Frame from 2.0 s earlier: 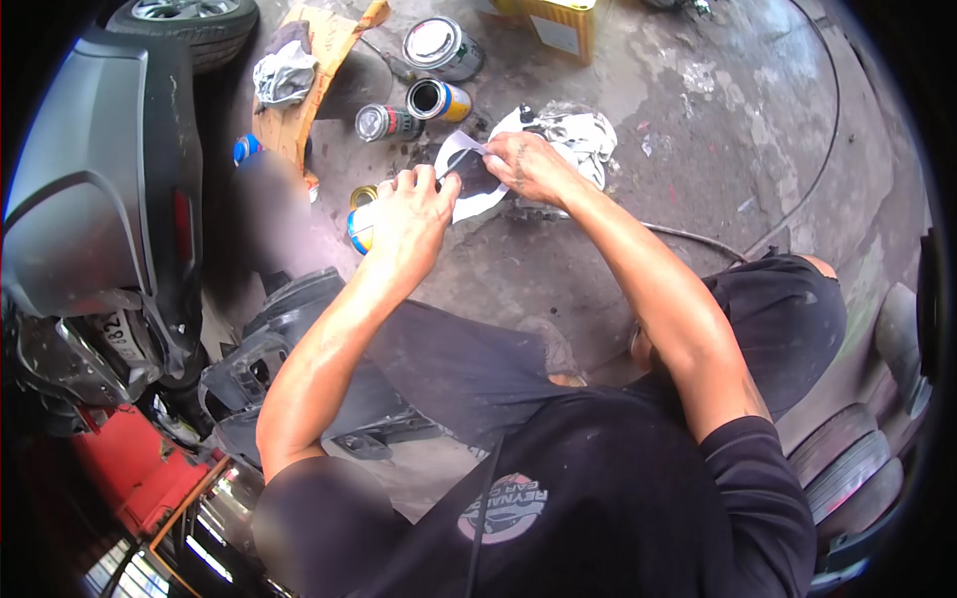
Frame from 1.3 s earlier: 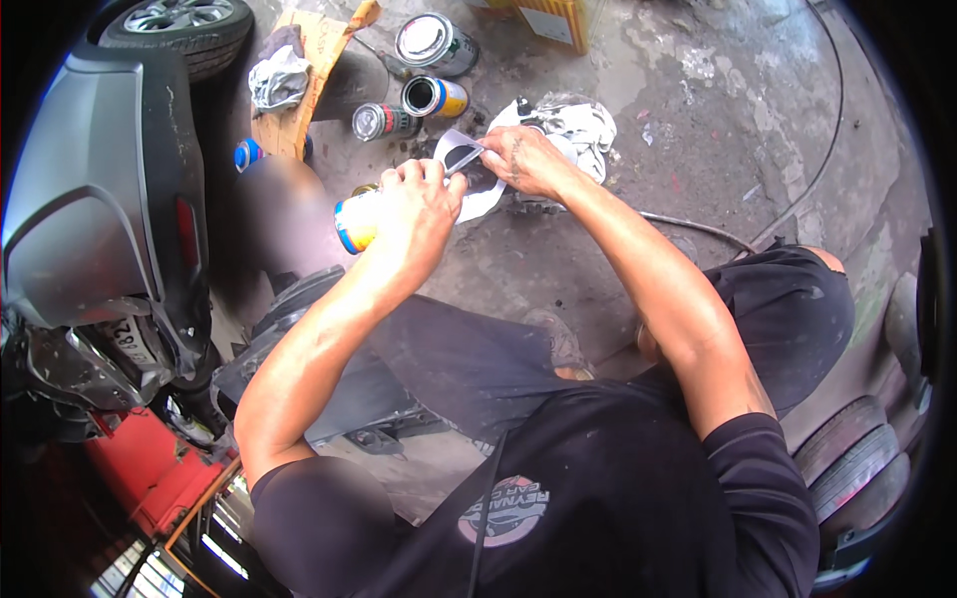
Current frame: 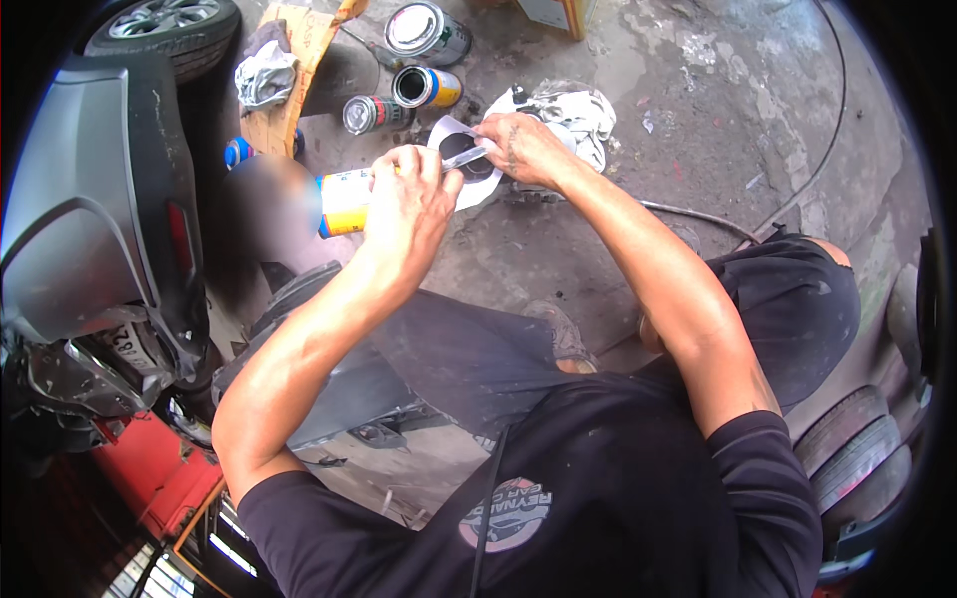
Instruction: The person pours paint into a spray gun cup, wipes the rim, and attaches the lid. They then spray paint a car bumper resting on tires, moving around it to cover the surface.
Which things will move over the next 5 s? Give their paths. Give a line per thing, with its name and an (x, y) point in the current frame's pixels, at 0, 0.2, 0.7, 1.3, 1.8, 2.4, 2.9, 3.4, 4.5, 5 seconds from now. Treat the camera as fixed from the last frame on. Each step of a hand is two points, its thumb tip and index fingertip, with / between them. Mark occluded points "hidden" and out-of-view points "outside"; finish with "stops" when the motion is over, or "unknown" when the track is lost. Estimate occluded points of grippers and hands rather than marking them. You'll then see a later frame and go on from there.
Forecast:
yellow and blue paint can: (356, 200) (351, 206) (386, 178) (397, 159) stops
white paper paint strainer: (467, 161) (466, 162) (466, 164) (472, 160) (475, 163) (458, 185) (462, 183) (386, 164) (375, 168) (375, 168)
left hand: (416, 208)/(435, 174) (416, 207)/(439, 174) (414, 190)/(379, 154) (431, 176)/(387, 154) (454, 179)/(459, 179) (436, 200)/(441, 199) (434, 198)/(439, 197) (375, 185)/(379, 184) (281, 80)/(267, 70) (280, 81)/(254, 69)
right hand: (486, 148)/(477, 132) (485, 148)/(478, 133) (486, 145)/(485, 138) (491, 143)/(488, 139) (472, 135)/(490, 138) (475, 121)/(494, 135) (477, 123)/(489, 134) (474, 127)/(496, 137) (480, 135)/(493, 139) (482, 132)/(494, 134)

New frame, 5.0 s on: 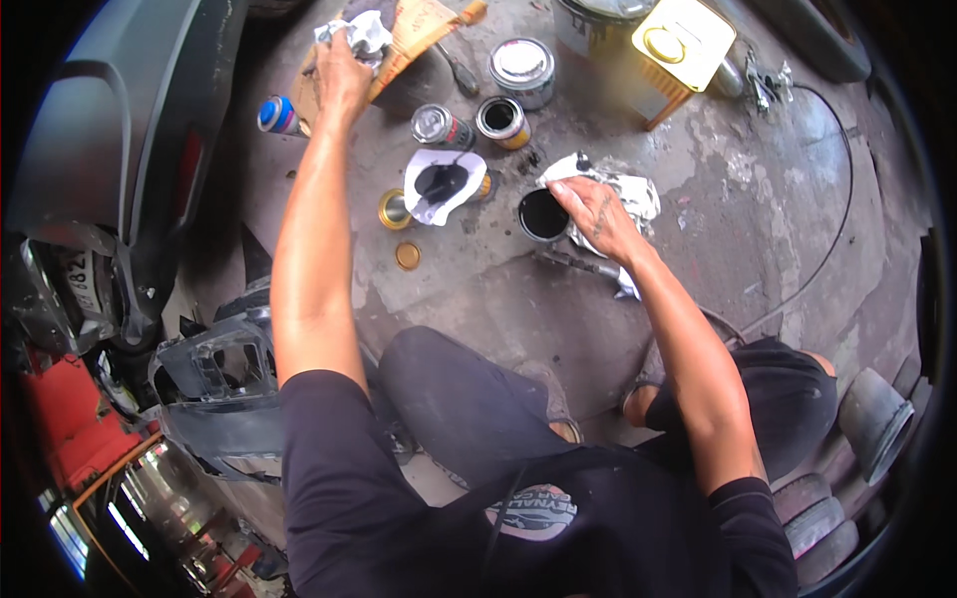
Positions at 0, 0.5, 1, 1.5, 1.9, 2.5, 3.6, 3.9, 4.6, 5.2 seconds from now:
metal spray gun with cup: (552, 239) (552, 239) (562, 245) (570, 255) (618, 250) (685, 272) (647, 277) (641, 284) (633, 294) (656, 289)
round white cup lid: hidden hidden (601, 216) (601, 216) (602, 210) (603, 202) (662, 219) (646, 222) (615, 215) (614, 207)
long dark air hose: (721, 321) (721, 321) (721, 321) (709, 315) (744, 332) (764, 370) (751, 379) (746, 382) (736, 385) (769, 373)
left hand: (363, 55)/(343, 29) (554, 247)/(539, 154) (550, 246)/(548, 165) (557, 255)/(566, 172) (571, 162)/(547, 103) (595, 232)/(618, 205) (661, 271)/(681, 211) (653, 270)/(679, 207) (640, 261)/(651, 182) (631, 250)/(637, 177)
right hand: (558, 187)/(557, 191) (559, 186)/(557, 194) (607, 265)/(583, 233) (601, 287)/(576, 256) (632, 292)/(629, 266) (676, 316)/(683, 290) (638, 297)/(645, 269) (633, 301)/(638, 273) (617, 304)/(616, 267) (734, 186)/(730, 158)

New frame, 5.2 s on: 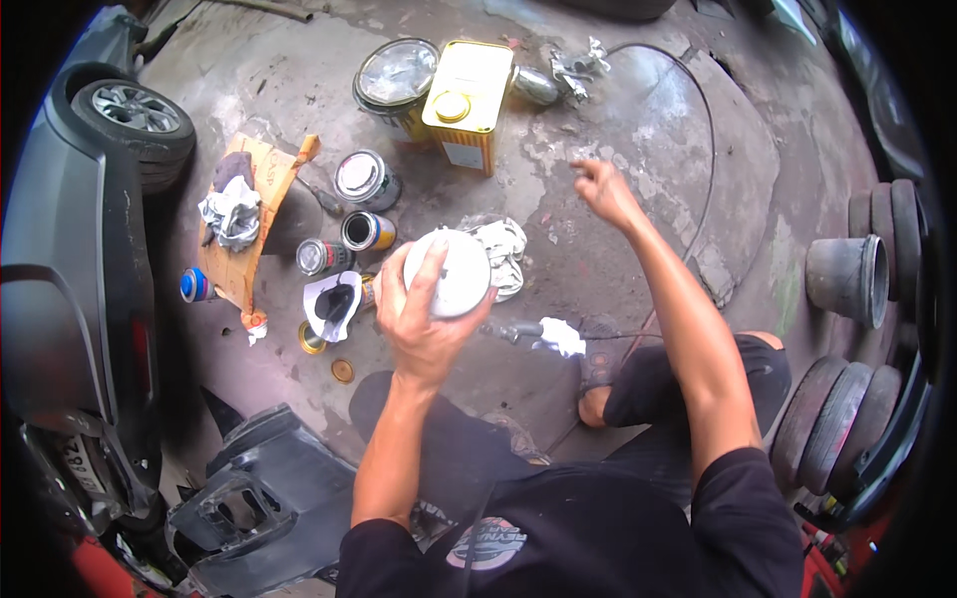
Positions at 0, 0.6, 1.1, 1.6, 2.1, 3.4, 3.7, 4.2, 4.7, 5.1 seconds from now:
metal spray gun with cup: (486, 323) (489, 358) (496, 346) (477, 338) (490, 325) (816, 491) hidden hidden hidden hidden
round white cup lid: (447, 272) (451, 339) (457, 320) (450, 291) (473, 270) (816, 351) hidden hidden hidden hidden
metal spray gun with empty cup: (553, 81) (572, 83) (553, 147) (558, 138) stops
long dark air hose: (628, 335) (580, 338) (584, 343) hidden hidden (881, 486) hidden hidden hidden hidden
left hand: (481, 296)/(443, 245) (481, 356)/(447, 312) (483, 335)/(454, 295) (477, 311)/(437, 268) (483, 310)/(437, 253) unknown
right hand: (576, 185)/(566, 161) (576, 95)/(584, 95) (565, 161)/(580, 168) (508, 340)/(497, 294) (491, 346)/(476, 319) (728, 502)/(763, 429) unknown

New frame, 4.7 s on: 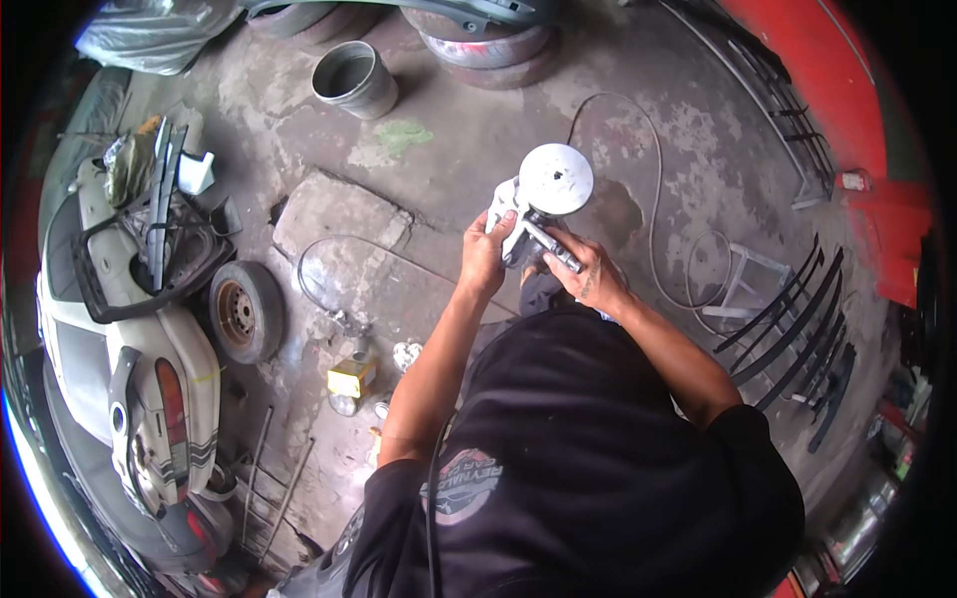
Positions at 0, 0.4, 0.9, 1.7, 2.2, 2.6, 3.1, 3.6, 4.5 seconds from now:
metal spray gun with cup: (544, 232) (555, 173) (601, 101) (625, 73) (650, 33) (658, 21) (666, 18) (697, 19) outside
round white cup lid: (555, 178) (565, 129) (638, 67) (658, 43) (691, 9) outside outside (724, 0) outside
crumpled white-grey rag: (505, 214) (516, 154) (528, 163) (581, 148) (626, 137) (615, 113) (632, 104) (679, 95) (736, 57)
long dark air hose: (601, 94) (628, 56) (588, 32) (604, 81) (625, 43) (610, 24) (613, 15) (657, 17) outside
left hand: (501, 213)/(509, 208) (522, 160)/(525, 159) (521, 130)/(524, 140) (588, 120)/(591, 121) (641, 111)/(643, 112) (637, 93)/(639, 93) (653, 89)/(658, 85) (694, 82)/(697, 79) (737, 44)/(735, 39)
right hand: (549, 258)/(544, 229) (564, 198)/(560, 176) (588, 118)/(594, 116) (618, 89)/(621, 80) (641, 47)/(642, 49) (641, 32)/(641, 36) (649, 28)/(652, 32) (689, 28)/(690, 31) (723, 3)/outside

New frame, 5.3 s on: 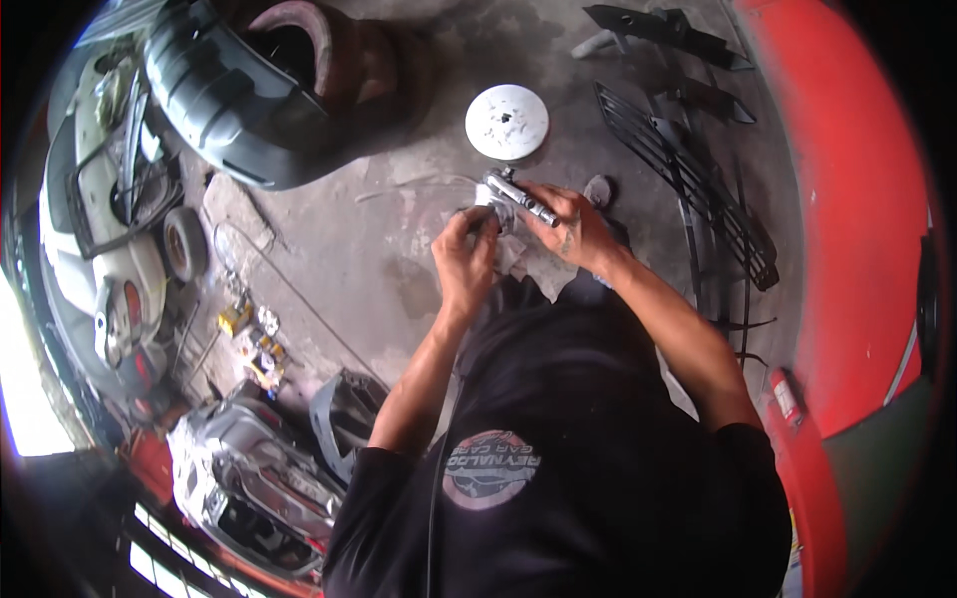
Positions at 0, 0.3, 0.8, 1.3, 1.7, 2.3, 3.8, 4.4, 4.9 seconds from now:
metal spray gun with cup: (511, 187) (525, 177) (550, 167) (552, 164) (570, 140) (509, 111) stops
round white cup lid: (507, 123) (501, 136) (540, 137) (560, 138) (593, 108) (501, 76) (485, 70) (487, 65) (483, 72)
crumpled white-grey rag: (490, 206) (493, 181) (512, 153) (517, 169) (446, 162) (511, 185) (536, 160) (531, 133) (529, 133)
long dark air hose: (419, 181) (427, 136) (448, 126) (453, 124) (469, 149) (440, 111) (471, 108) stops
left hand: (498, 225)/(495, 210) (538, 216)/(549, 187) (553, 187)/(567, 162) (515, 174)/(512, 157) (468, 154)/(470, 146) (515, 166)/(521, 161) (525, 139)/(524, 143) (521, 121)/(518, 106) (520, 120)/(521, 107)
right hand: (526, 213)/(516, 183) (549, 213)/(534, 179) (574, 191)/(555, 164) (562, 175)/(557, 164) (569, 151)/(565, 138) (518, 122)/(513, 110) (514, 117)/(510, 107) (518, 115)/(512, 103) (527, 117)/(513, 109)

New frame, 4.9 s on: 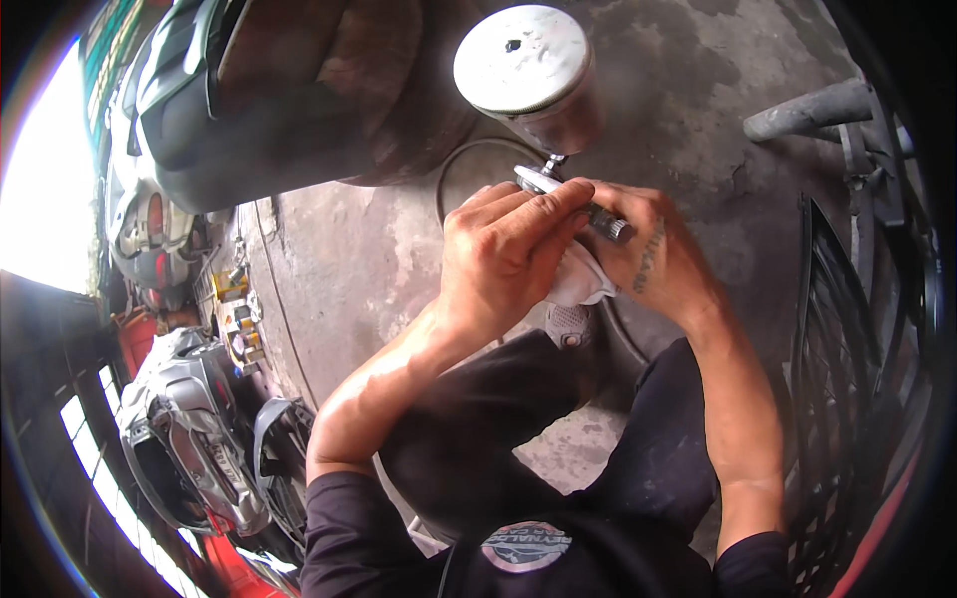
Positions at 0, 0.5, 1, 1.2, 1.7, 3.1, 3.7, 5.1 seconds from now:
metal spray gun with cup: (556, 179) (528, 186) (524, 145) (524, 177) (530, 132) (482, 165) (480, 142) (465, 152)
round white cup lid: (520, 58) (476, 67) (473, 57) (472, 53) hidden (415, 56) (394, 26) (393, 48)
crumpled white-grey rag: (580, 280) (564, 298) (557, 404) (563, 358) (566, 374) stops
long dark air hose: (456, 151) (446, 164) (467, 220) (462, 218) (474, 216) (486, 233) (486, 228) (489, 236)
left hand: (574, 226)/(586, 188) (549, 257)/(560, 199) (550, 411)/(563, 365) (556, 424)/(573, 375) (553, 424)/(571, 378) (546, 430)/(554, 396) (547, 433)/(553, 399) (552, 439)/(543, 407)
right hand: (605, 225)/(573, 187) (557, 230)/(544, 192) (533, 192)/(540, 156) (544, 218)/(544, 184) (532, 179)/(535, 143) (503, 201)/(508, 180) (495, 182)/(500, 146) (482, 188)/(486, 166)

